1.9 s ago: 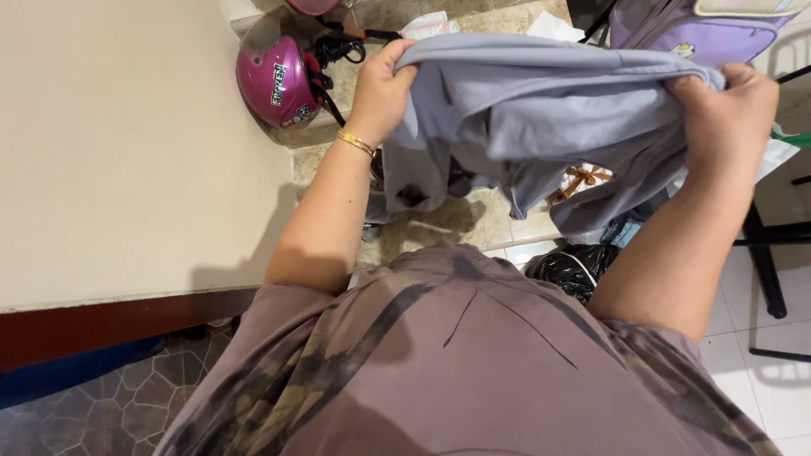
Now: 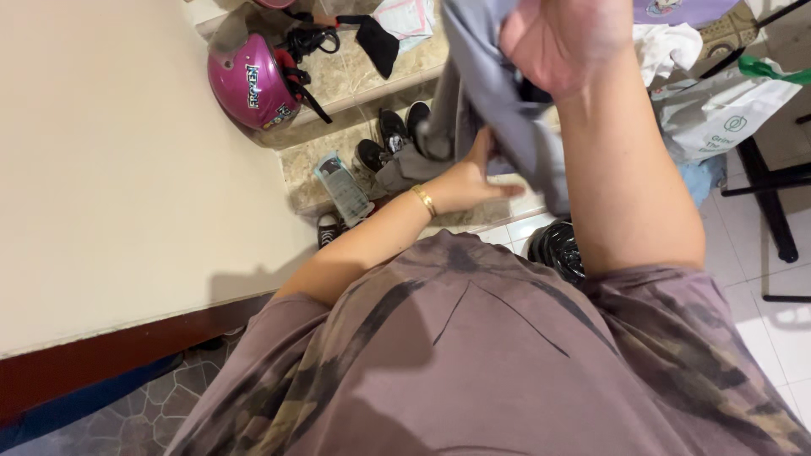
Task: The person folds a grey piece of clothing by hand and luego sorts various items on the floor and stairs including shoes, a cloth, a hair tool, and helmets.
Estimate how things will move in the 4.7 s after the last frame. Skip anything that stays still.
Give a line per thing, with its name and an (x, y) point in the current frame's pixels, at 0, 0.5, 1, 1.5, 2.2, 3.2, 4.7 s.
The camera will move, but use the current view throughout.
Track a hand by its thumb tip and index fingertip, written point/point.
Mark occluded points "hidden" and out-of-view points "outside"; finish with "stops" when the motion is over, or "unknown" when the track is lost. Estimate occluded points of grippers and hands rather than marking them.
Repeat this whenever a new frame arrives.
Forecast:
grey garment: (494, 95) (491, 114) (515, 88) (539, 143) (488, 136) (513, 150) (423, 120)
left hand: (517, 184)/(502, 122) (468, 59)/(492, 51) (480, 52)/(510, 46) (519, 96)/(505, 65) (451, 14)/(460, 20) (489, 103)/(498, 91) (397, 57)/(414, 35)

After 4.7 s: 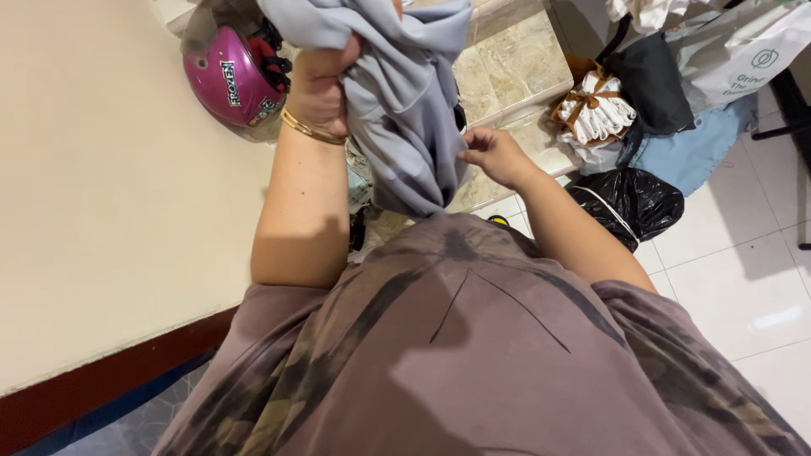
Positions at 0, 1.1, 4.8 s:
grey garment: (399, 101) (331, 104) (400, 121)
left hand: (351, 40)/(368, 12) (199, 55)/(232, 14) (199, 69)/(194, 62)
right hand: (462, 160)/(458, 146) (399, 160)/(412, 134) (596, 91)/(594, 74)

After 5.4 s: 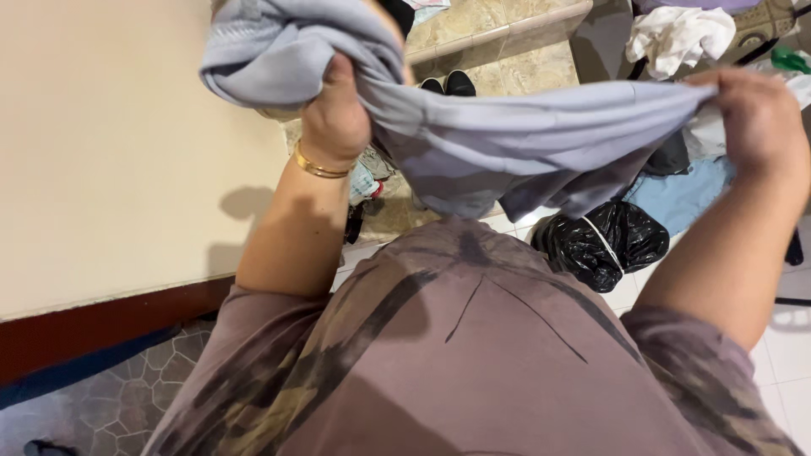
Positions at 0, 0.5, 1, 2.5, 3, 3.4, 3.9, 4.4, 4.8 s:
grey garment: (469, 133) (415, 116) (408, 148) (471, 195) (519, 161) (480, 150) (441, 156) (508, 182) (657, 140)
right hand: (720, 98)/(693, 85) (481, 193)/(461, 194) (479, 224)/(470, 217) (479, 231)/(472, 177) (550, 146)/(538, 134) (525, 148)/(495, 132) (506, 154)/(499, 151) (532, 199)/(528, 183) (665, 150)/(664, 147)

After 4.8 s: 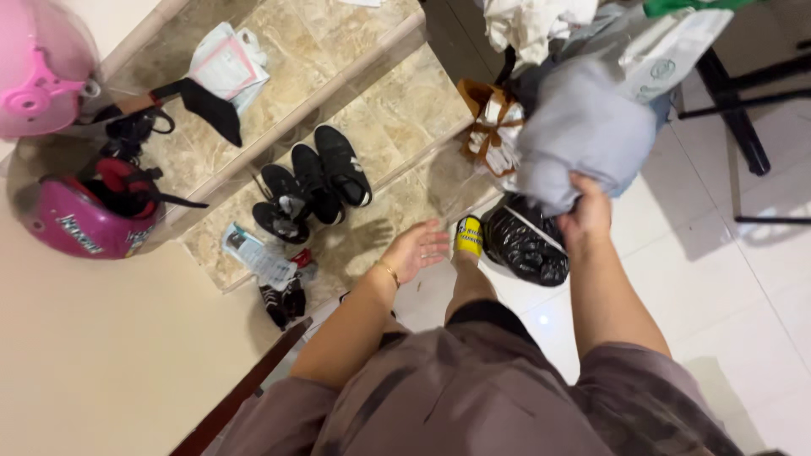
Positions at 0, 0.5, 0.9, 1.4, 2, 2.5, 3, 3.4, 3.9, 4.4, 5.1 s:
grey garment: (585, 133) (627, 83) (627, 83) hidden hidden hidden hidden hidden hidden hidden hidden
light blue plastic packet: (258, 256) (258, 256) (258, 256) (258, 256) (268, 228) (362, 253) (406, 208) stops
small grey cloth: (302, 213) (302, 213) (302, 213) (302, 213) (302, 213) (302, 213) (302, 213) (304, 217) (313, 239) (344, 297) (318, 303)
black shoe with sock inside: (280, 223) (280, 223) (280, 223) (280, 223) (280, 223) (280, 223) (280, 223) (280, 223) (296, 217) (298, 195) (311, 194)
small red-topped item: (302, 258) (302, 258) (302, 258) (302, 258) (302, 258) (302, 258) (302, 258) (302, 258) (302, 258) (302, 258) (311, 235)
left hand: (430, 227)/(438, 224) (426, 202)/(430, 202) (391, 223)/(394, 220) (316, 282)/(320, 274) (316, 315)/(320, 309) (320, 287)/(323, 280) (313, 221)/(288, 223) (312, 223)/(298, 223) (321, 249)/(311, 245) (343, 307)/(335, 310) (382, 296)/(382, 294)
right hand: (575, 178)/(579, 164) (618, 77)/(596, 82) (541, 118)/(533, 117) (349, 239)/(355, 236) (291, 253)/(296, 245) (383, 260)/(383, 251) (429, 209)/(435, 192) (380, 235)/(384, 226) (327, 214)/(340, 206) (311, 201)/(320, 201) (332, 250)/(313, 240)

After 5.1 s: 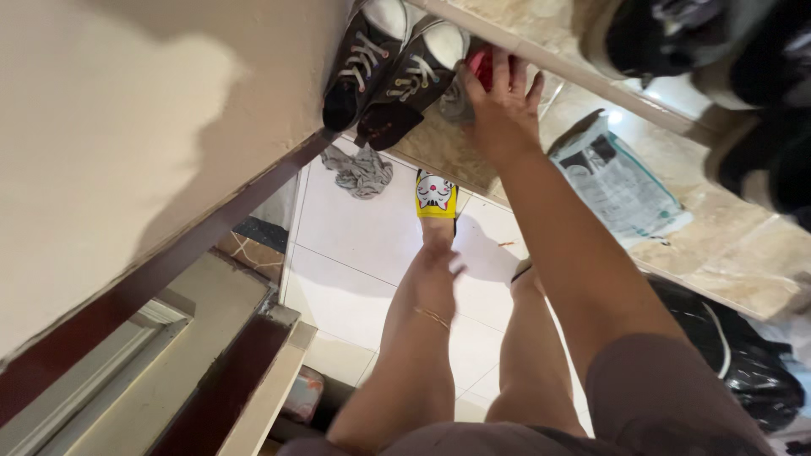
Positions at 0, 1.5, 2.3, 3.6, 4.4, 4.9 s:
black shoe with sock inside: (659, 32) (659, 32) (659, 32) (349, 63) (342, 74) (342, 74)
black shoe with sock inside: (767, 57) (767, 57) (704, 55) (408, 77) (398, 102) (398, 102)
small red-topped item: (482, 70) (384, 213) stops
left hand: (449, 255)/(446, 244) (478, 200)/(482, 182) (456, 202)/(459, 182) (449, 201)/(442, 181) (472, 214)/(467, 195) (466, 203)/(459, 183)
right hand: (467, 125)/(462, 70) (707, 132)/outside (585, 98)/(645, 39) (331, 155)/(334, 115) (710, 143)/(720, 150) (515, 3)/outside

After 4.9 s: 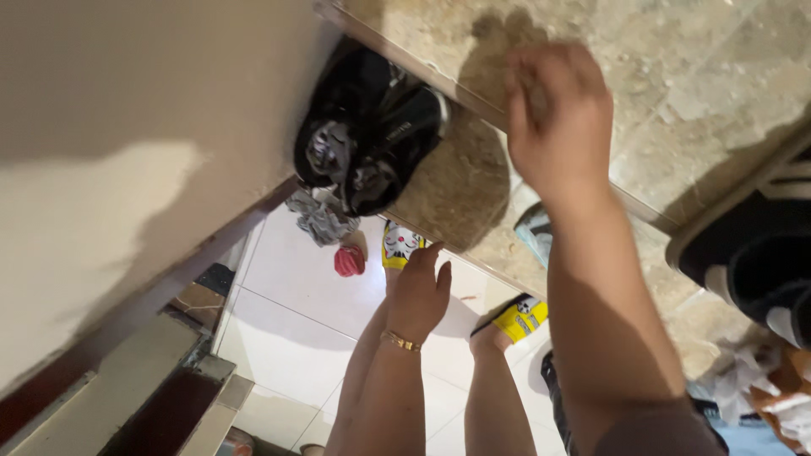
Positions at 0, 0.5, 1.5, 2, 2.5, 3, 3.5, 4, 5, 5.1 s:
light blue plastic packet: (536, 232) (536, 232) (536, 232) (536, 232) (536, 232) (563, 236) (551, 240) (562, 269) outside outside
pair of black velcro sneakers: (754, 241) (754, 241) outside (650, 115) outside hidden hidden hidden hidden hidden
left hand: (448, 263)/(441, 241) (439, 258)/(434, 237) (472, 279)/(468, 258) (475, 280)/(470, 258) (455, 289)/(450, 268) (460, 293)/(456, 274) (469, 289)/(468, 269) (523, 280)/(513, 245) (406, 33)/outside (467, 133)/(488, 74)
right hand: (527, 90)/(522, 74) (368, 2)/(360, 9) (759, 275)/(792, 279) (558, 126)/(574, 126) unknown

